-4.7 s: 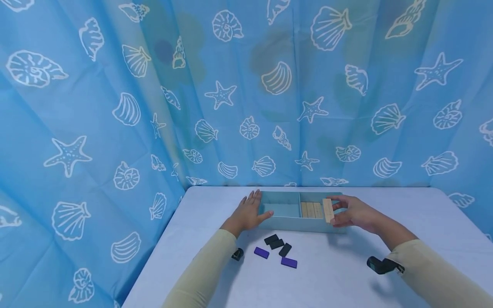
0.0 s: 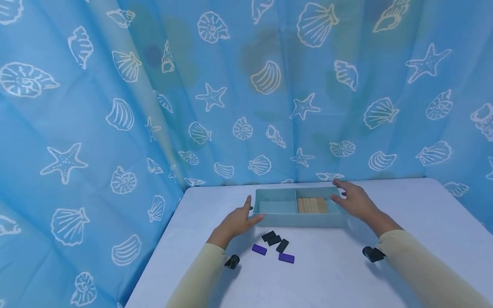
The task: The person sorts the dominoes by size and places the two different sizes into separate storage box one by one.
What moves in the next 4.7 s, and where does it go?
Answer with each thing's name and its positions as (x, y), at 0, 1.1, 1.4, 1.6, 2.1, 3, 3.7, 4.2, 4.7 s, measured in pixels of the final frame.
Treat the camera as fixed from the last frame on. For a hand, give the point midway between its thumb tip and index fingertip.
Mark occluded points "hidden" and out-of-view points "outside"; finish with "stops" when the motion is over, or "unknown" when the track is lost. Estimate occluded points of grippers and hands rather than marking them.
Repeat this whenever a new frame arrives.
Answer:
small purple domino: (259, 250) (259, 249) (259, 249) (257, 248) (259, 249) (256, 227) (256, 220) (262, 207) (277, 192)
left hand: (261, 204) (264, 241) (263, 246) (263, 246) (265, 250) (266, 216) (263, 209) (266, 201) (280, 188)

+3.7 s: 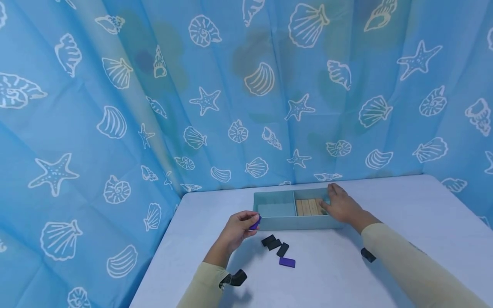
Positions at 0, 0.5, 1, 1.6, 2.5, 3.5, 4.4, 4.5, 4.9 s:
small purple domino: (255, 223) (260, 210) (274, 194) (279, 197) (286, 203) (291, 205) stops
left hand: (262, 212) (264, 204) (278, 190) (283, 191) (288, 200) stops

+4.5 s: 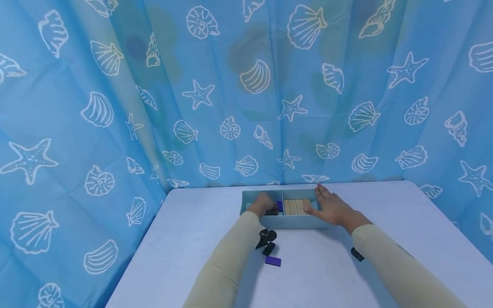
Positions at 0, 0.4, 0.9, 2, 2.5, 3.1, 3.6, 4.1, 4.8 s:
left hand: (276, 202) (277, 201) (277, 198) (271, 214) (275, 232) (280, 252) (279, 259) (278, 264) (281, 252)

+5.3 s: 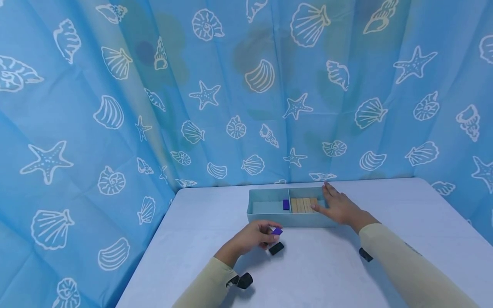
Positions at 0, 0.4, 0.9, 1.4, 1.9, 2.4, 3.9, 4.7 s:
small purple domino: (276, 232) (271, 217) (266, 201) (268, 194) (272, 194) (276, 200) (280, 205) (281, 204)
left hand: (283, 229) (276, 216) (271, 197) (273, 191) (277, 189) (279, 196) (279, 201) (280, 202)

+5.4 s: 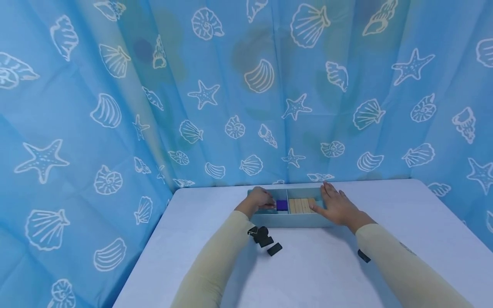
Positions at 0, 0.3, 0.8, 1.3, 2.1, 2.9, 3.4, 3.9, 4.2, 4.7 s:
left hand: (276, 197) (273, 195) (273, 200) (271, 209) (272, 229) (279, 242) (279, 243) (280, 246) (279, 247) (280, 239)

